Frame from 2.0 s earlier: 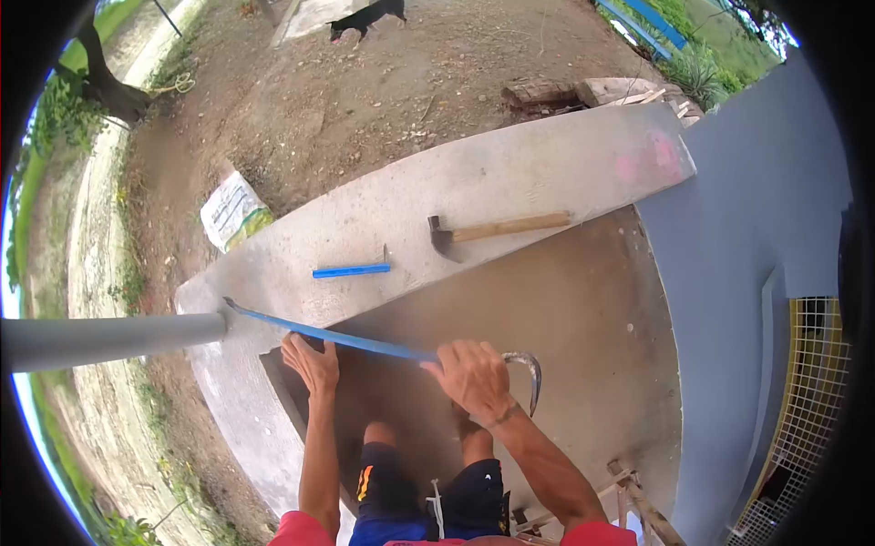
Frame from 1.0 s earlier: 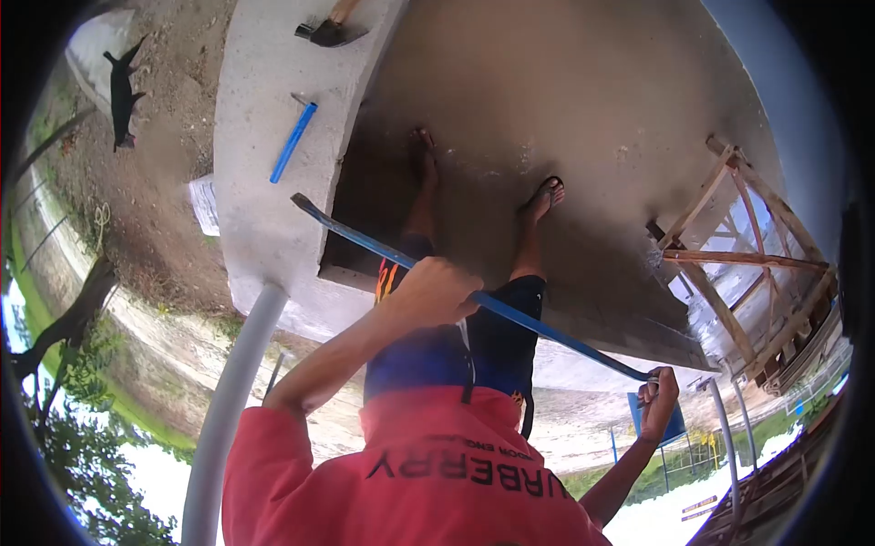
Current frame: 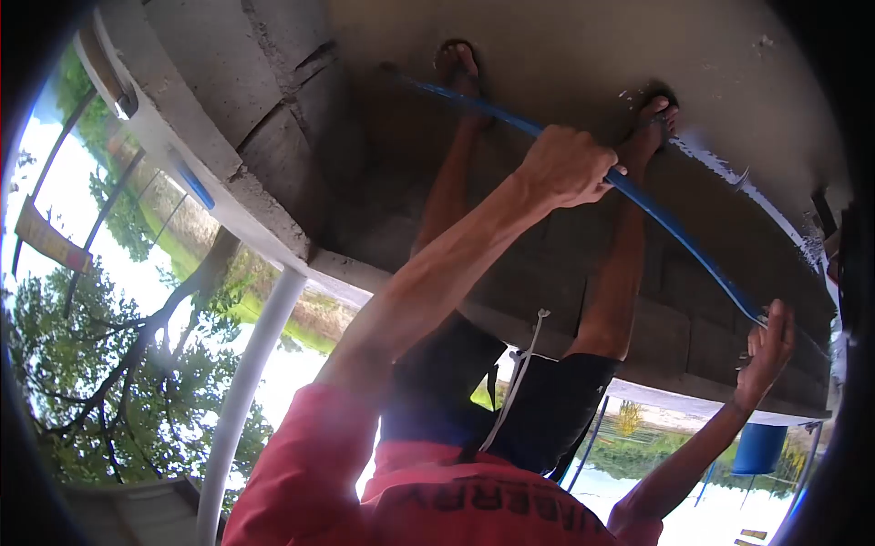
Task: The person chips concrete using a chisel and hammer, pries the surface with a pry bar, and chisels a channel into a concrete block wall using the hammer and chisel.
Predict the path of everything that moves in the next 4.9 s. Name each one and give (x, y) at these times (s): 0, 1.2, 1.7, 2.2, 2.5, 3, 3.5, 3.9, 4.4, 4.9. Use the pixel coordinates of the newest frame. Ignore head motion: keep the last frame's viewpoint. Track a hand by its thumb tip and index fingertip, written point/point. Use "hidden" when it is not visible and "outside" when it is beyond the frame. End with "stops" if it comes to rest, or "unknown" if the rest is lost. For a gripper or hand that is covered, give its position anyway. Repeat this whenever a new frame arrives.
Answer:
blue steel pry bar: (608, 175) (532, 78) (582, 129) (585, 139) (520, 124) (571, 141) (564, 122) (554, 138) (525, 134) (508, 125)
left hand: (611, 182)/(592, 175) (444, 64)/(437, 57) (572, 121)/(579, 104) (537, 101)/(511, 99) (450, 82)/(425, 86) (536, 97)/(516, 100) (523, 94)/(514, 95) (500, 108)/(491, 108) (450, 98)/(444, 100) (442, 95)/(429, 97)
right hand: (780, 305)/(769, 311) (670, 98)/(662, 95) (782, 246)/(771, 237) (754, 254)/(740, 237) (657, 180)/(629, 176) (693, 231)/(695, 238) (723, 218)/(706, 228) (698, 212)/(686, 231) (646, 193)/(637, 208) (652, 196)/(632, 203)

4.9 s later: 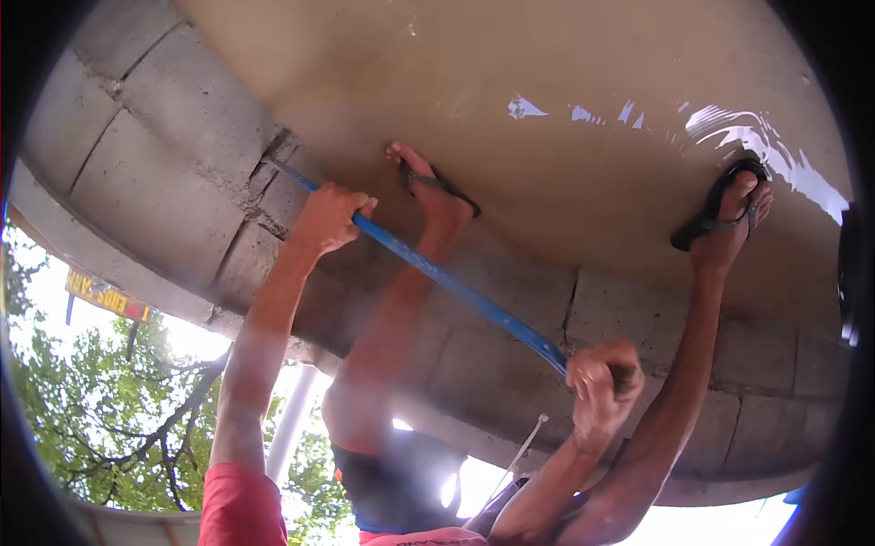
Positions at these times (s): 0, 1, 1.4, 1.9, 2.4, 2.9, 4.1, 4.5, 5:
blue steel pry bar: (431, 269) (416, 251) (415, 423) hidden hidden hidden hidden outside outside
left hand: (375, 206)/(359, 214) (358, 182)/(339, 192) (370, 208)/(346, 207) unknown
right hand: (652, 380)/(626, 374) (587, 356)/(589, 374) outside unknown

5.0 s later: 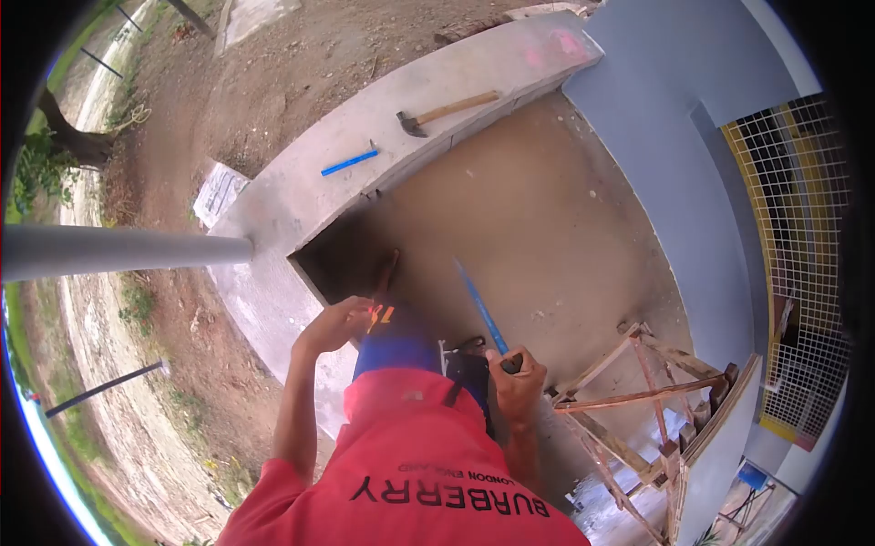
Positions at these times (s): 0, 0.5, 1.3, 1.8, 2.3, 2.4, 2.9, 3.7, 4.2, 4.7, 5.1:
blue steel pry bar: (484, 314) (399, 189) (397, 157) (402, 159) (390, 148) (390, 148) (383, 132) (458, 143) (449, 144) stops
short blue pipe with nail (chisel): (350, 162) (350, 162) (350, 162) (350, 162) (350, 162) (350, 162) (354, 160) (326, 327) (317, 328) (307, 328) (249, 268)
left hand: (368, 313)/(367, 303) (265, 161)/(266, 158) (270, 149)/(272, 149) (271, 153)/(274, 151) (271, 152)/(275, 154) (272, 155)/(276, 156) (342, 158)/(339, 142) (329, 322)/(321, 322) (362, 368)/(354, 372) (310, 318)/(304, 322) (249, 254)/(254, 257)
right hand: (493, 348)/(506, 367) (407, 185)/(416, 190) (387, 129)/(386, 131) (390, 126)/(389, 128) (376, 122)/(377, 124) (376, 124)/(379, 126) (370, 114)/(383, 117) (438, 111)/(441, 106) (448, 117)/(447, 104) (448, 115)/(452, 110) (451, 127)/(456, 119)

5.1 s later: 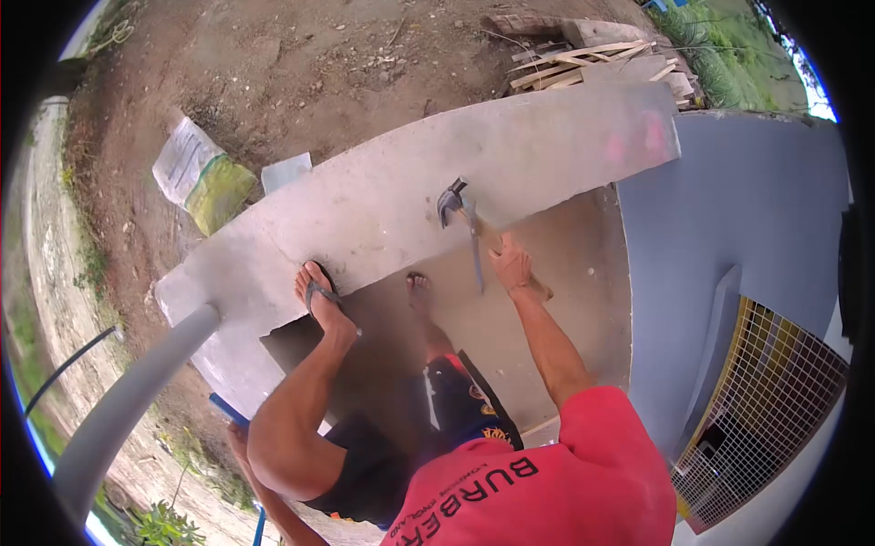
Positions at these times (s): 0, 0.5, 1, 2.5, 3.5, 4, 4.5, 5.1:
claw hammer with wooden handle: (488, 238) (523, 155) (413, 150) hidden (213, 95) (215, 69) (276, 130) (327, 167)
short blue pipe with nail (chisel): (235, 415) (213, 278) (210, 225) (214, 216) (206, 225) (337, 82) (359, 153) (365, 196)
left hand: (240, 423)/(243, 415) (218, 288)/(213, 279) (211, 221)/(208, 218) (204, 209)/(199, 211) (195, 221)/(189, 225) (323, 87)/(337, 84) (351, 147)/(360, 149) (355, 191)/(360, 194)
right hand: (491, 247)/(501, 236) (519, 175)/(530, 173) (410, 165)/(428, 151) unknown

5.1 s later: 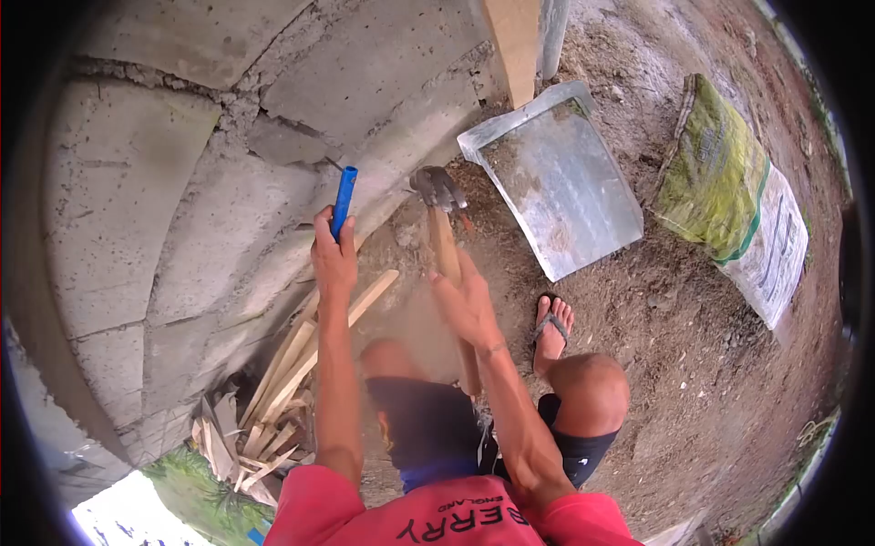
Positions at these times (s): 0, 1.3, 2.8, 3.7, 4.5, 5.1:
claw hammer with wooden handle: (448, 266) (427, 309) (438, 251) (388, 242) (389, 241) (450, 253)
short blue pipe with nail (chisel): (340, 212) (333, 199) (368, 217) (338, 204) stops
left hand: (345, 218)/(335, 213) (342, 213)/(339, 220) (366, 223)/(359, 221) (347, 218)/(351, 222) (343, 218)/(349, 225) (341, 216)/(340, 223)
right hand: (435, 275)/(443, 257) (373, 308)/(386, 275) (428, 267)/(434, 266) (384, 259)/(396, 240) (385, 253)/(398, 247) (404, 264)/(407, 248)

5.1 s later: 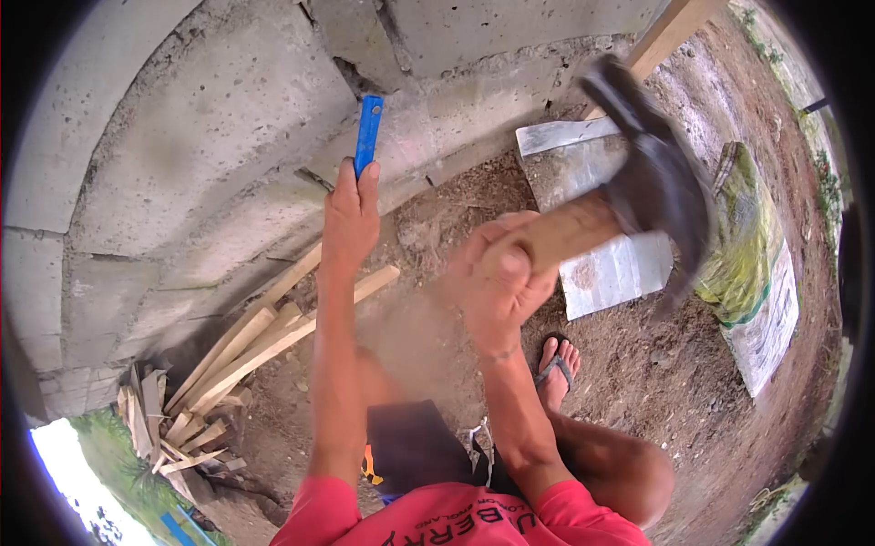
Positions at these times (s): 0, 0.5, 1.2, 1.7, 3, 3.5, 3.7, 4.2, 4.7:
claw hammer with wooden handle: (561, 235) (462, 235) (433, 184) (434, 223) (523, 241) (447, 210) (517, 231) (500, 241) (532, 219)
short blue pipe with nail (chisel): (366, 145) (372, 136) (361, 146) (351, 150) (373, 130) (371, 127) (371, 123) (386, 200) (429, 247)
left hand: (371, 164)/(363, 177) (385, 156)/(380, 160) (367, 167)/(355, 177) (350, 170)/(336, 173) (368, 157)/(349, 170) (367, 155)/(347, 170) (360, 150)/(334, 158) (365, 229)/(345, 225) (401, 273)/(379, 261)
right hand: (488, 234)/(486, 217) (446, 255)/(453, 254) (426, 214)/(463, 209) (425, 236)/(459, 240) (469, 242)/(454, 240) (433, 220)/(431, 231) (508, 233)/(492, 245) (477, 252)/(475, 246) (499, 223)/(488, 218)

